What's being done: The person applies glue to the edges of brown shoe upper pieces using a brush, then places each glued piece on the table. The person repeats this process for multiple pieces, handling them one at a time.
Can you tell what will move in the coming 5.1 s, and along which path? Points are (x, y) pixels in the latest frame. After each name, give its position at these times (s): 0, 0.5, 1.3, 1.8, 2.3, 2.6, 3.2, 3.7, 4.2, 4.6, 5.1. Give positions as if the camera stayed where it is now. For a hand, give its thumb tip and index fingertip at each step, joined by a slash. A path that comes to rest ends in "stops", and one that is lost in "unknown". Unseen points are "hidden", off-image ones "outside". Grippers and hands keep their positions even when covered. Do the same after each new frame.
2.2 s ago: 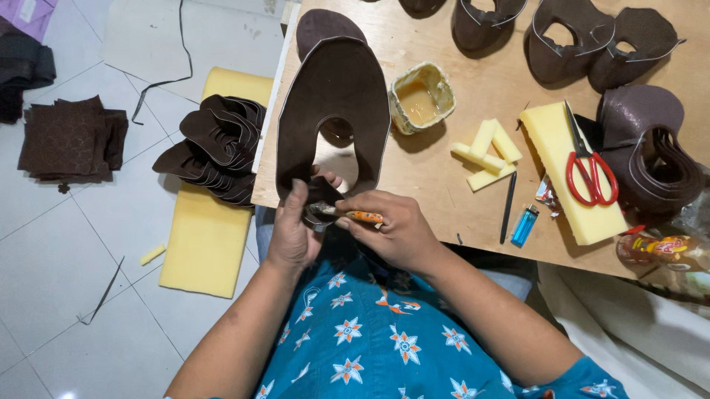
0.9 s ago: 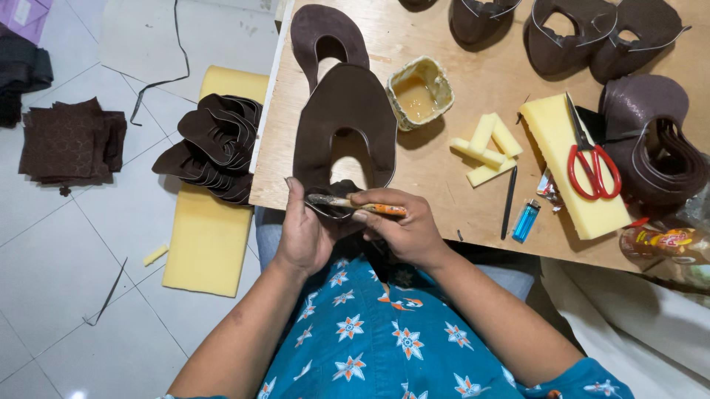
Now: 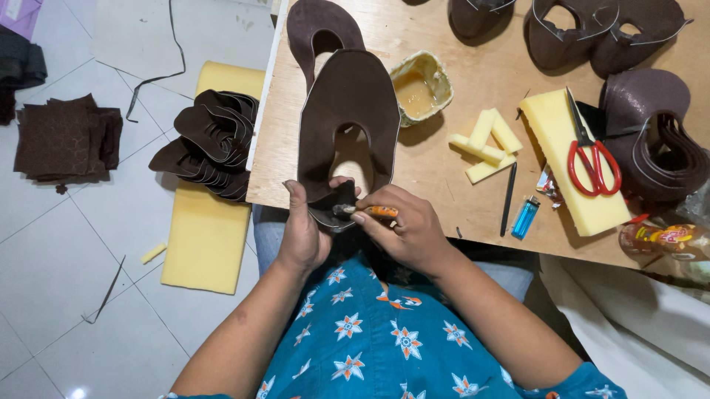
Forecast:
orange-handled glue brush: (364, 211) (369, 206) (471, 74) (357, 203) (368, 201) (364, 199) (368, 216) (382, 195) (374, 206) (387, 219) (390, 218)
brown shoe upper: (348, 122) (342, 123) (315, 114) (328, 109) (337, 114) (340, 117) (338, 118) (362, 125) (362, 128) (366, 127) (381, 138)
left hand: (285, 184)/(341, 180) (285, 182)/(340, 182) (272, 178)/(310, 169) (284, 169)/(325, 164) (283, 172)/(334, 168) (288, 174)/(343, 170) (294, 166)/(333, 169) (315, 178)/(348, 179) (314, 182)/(356, 187) (312, 189)/(342, 173) (312, 186)/(352, 181)
right hand: (358, 222)/(361, 210) (380, 201)/(371, 197) (459, 83)/(467, 72) (353, 215)/(352, 198) (361, 211)/(363, 198) (363, 212)/(360, 195) (370, 230)/(366, 214) (379, 206)/(378, 190) (369, 219)/(369, 201) (386, 228)/(384, 214) (396, 218)/(387, 209)

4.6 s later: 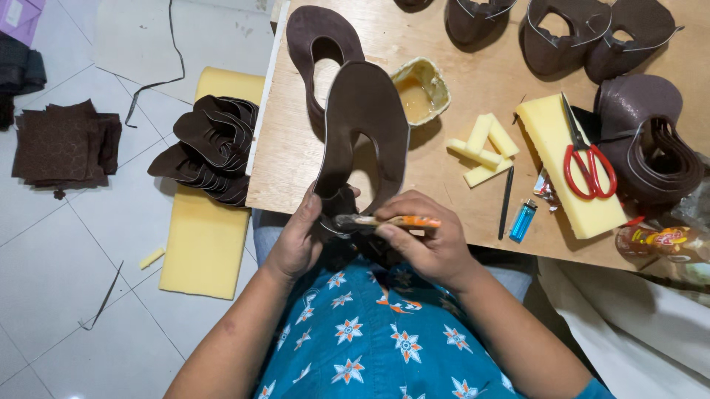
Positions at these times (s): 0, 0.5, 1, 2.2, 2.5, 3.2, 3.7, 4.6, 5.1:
orange-handled glue brush: (386, 223) (389, 221) (373, 219) (459, 221) (489, 174) (528, 117) (563, 46) hidden hidden
brown shoe upper: (365, 132) (380, 143) (375, 147) (376, 144) (361, 115) (462, 87) (512, 21) (525, 28) (525, 28)
left hand: (311, 193)/(341, 177) (312, 190)/(351, 185) (308, 183)/(361, 198) (347, 238)/(340, 176) (344, 203)/(339, 156) (400, 195)/(392, 148) (350, 170)/(350, 162) (349, 172)/(348, 164) (337, 157)/(338, 157)
right hand: (385, 232)/(383, 218) (395, 222)/(386, 213) (377, 234)/(372, 216) (462, 219)/(458, 210) (481, 180)/(473, 164) (502, 117)/(502, 118) (533, 44)/(540, 44) unknown

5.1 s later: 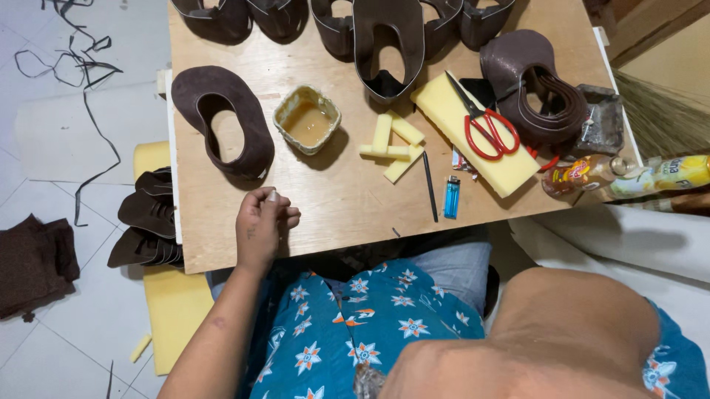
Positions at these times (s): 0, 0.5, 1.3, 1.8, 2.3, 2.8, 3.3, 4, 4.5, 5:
orange-handled glue brush: hidden hidden (339, 183) (347, 172) (340, 166) (326, 145) (332, 99) (342, 144) (305, 169) (305, 184)
brown shoe upper: (222, 107) (222, 110) (216, 200) (256, 208) (250, 232) (251, 236) (252, 230) (251, 232) stops
left hand: (272, 195)/(276, 193) (229, 156)/(228, 172) (278, 213)/(275, 201) (227, 218)/(226, 215) (313, 191)/(311, 193) (295, 206)/(288, 198) (294, 199)/(286, 191) (296, 197)/(288, 187) (297, 199)/(287, 182) (299, 199)/(291, 192)

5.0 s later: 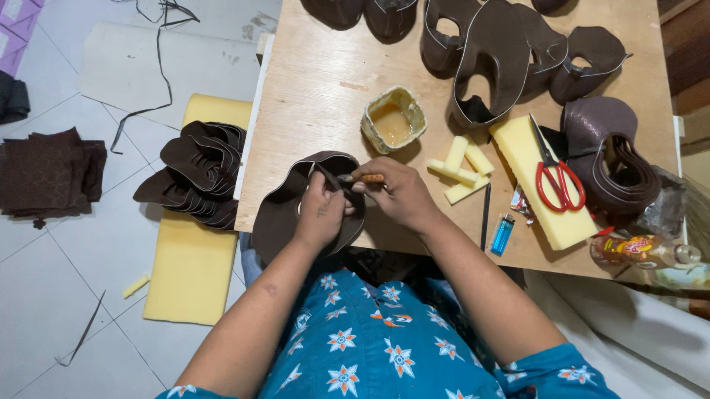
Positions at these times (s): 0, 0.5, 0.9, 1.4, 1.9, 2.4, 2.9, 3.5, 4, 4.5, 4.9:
orange-handled glue brush: (362, 178) (409, 117) (428, 101) (353, 170) (367, 158) (356, 170) (350, 178) (362, 160) (348, 164) (334, 166) (348, 169)
left hand: (344, 191)/(338, 182) (327, 180)/(325, 172) (327, 179)/(327, 174) (330, 181)/(333, 173) (329, 182)/(330, 174) (328, 183)/(330, 171) (332, 189)/(335, 181) (331, 185)/(334, 165) (331, 182)/(333, 163) (329, 186)/(332, 162) (333, 184)/(334, 172)
right hand: (361, 185)/(360, 172) (401, 122)/(406, 114) (415, 112)/(420, 102) (344, 177)/(349, 161) (365, 158)/(367, 155) (357, 176)/(358, 167) (343, 181)/(346, 167) (359, 160)/(362, 161) (344, 170)/(342, 158) (337, 174)/(331, 164) (349, 173)/(344, 166)

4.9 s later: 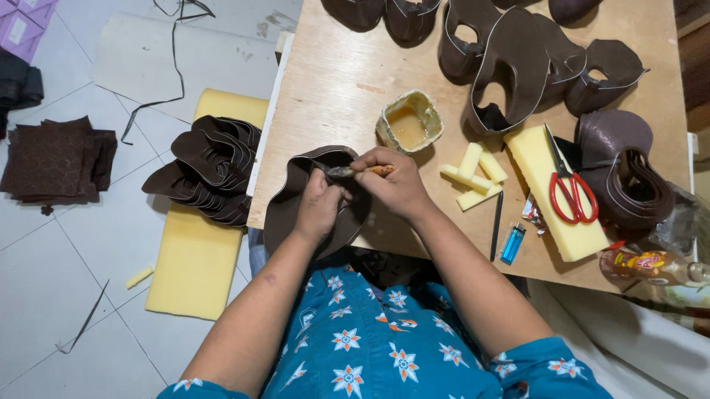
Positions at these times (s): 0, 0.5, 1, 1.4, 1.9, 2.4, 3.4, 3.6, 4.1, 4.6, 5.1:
orange-handled glue brush: (361, 171) (368, 167) (365, 162) (439, 152) (406, 161) (447, 140) (397, 175) (409, 169) (399, 184) (382, 194) (435, 123)
brown shoe upper: (296, 202) (298, 200) (298, 200) (300, 199) (300, 198) (300, 199) (297, 215) (291, 196) (311, 122) (359, 131) (326, 107)
left hand: (343, 185)/(345, 173) (346, 186)/(348, 171) (345, 189)/(348, 162) (347, 189)/(345, 173) (348, 186)/(344, 159) (351, 174)/(342, 162) (352, 206)/(348, 192) (354, 197)/(346, 178) (365, 190)/(335, 174) (348, 196)/(341, 184) (323, 167)/(319, 166)
right hand: (361, 174)/(356, 167) (369, 175)/(363, 169) (365, 168)/(363, 160) (432, 148)/(432, 147) (400, 165)/(402, 159) (469, 137)/(459, 131) (385, 187)/(387, 182) (393, 178)/(396, 179) (375, 189)/(387, 179) (374, 202)/(365, 178) (431, 124)/(433, 120)

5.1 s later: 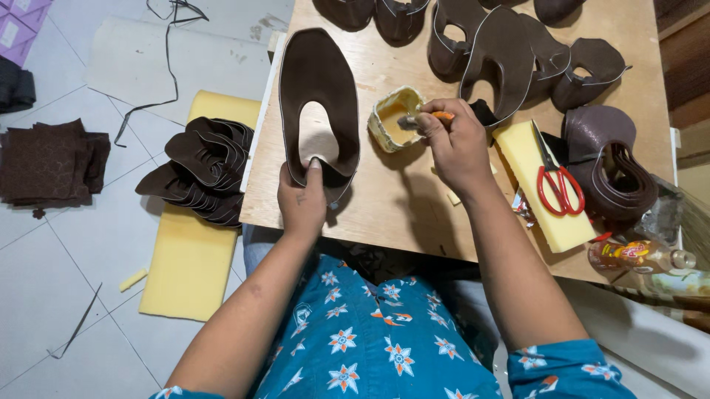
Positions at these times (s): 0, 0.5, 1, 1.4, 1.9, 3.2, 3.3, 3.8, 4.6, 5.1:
orange-handled glue brush: (425, 119) (434, 108) (352, 173) (359, 157) (372, 160) (426, 117) (401, 140) (332, 163) (346, 190) (356, 190)
brown shoe upper: (318, 105) (301, 104) (324, 98) (354, 111) (356, 107) (327, 110) (328, 111) (344, 110) stops
left hand: (316, 164)/(312, 163) (313, 163)/(310, 163) (319, 158)/(313, 159) (330, 162)/(315, 156) (332, 152)/(316, 155) (306, 147)/(293, 159) (307, 146)/(294, 157) (316, 162)/(297, 157) (317, 164)/(299, 158) (314, 168)/(300, 162)
right hand: (421, 120)/(424, 116) (426, 120)/(431, 106) (345, 178)/(351, 166) (349, 164)/(352, 159) (367, 165)/(372, 157) (416, 120)/(421, 114) (399, 140)/(401, 132) (324, 174)/(329, 161) (340, 192)/(344, 183) (356, 199)/(359, 191)

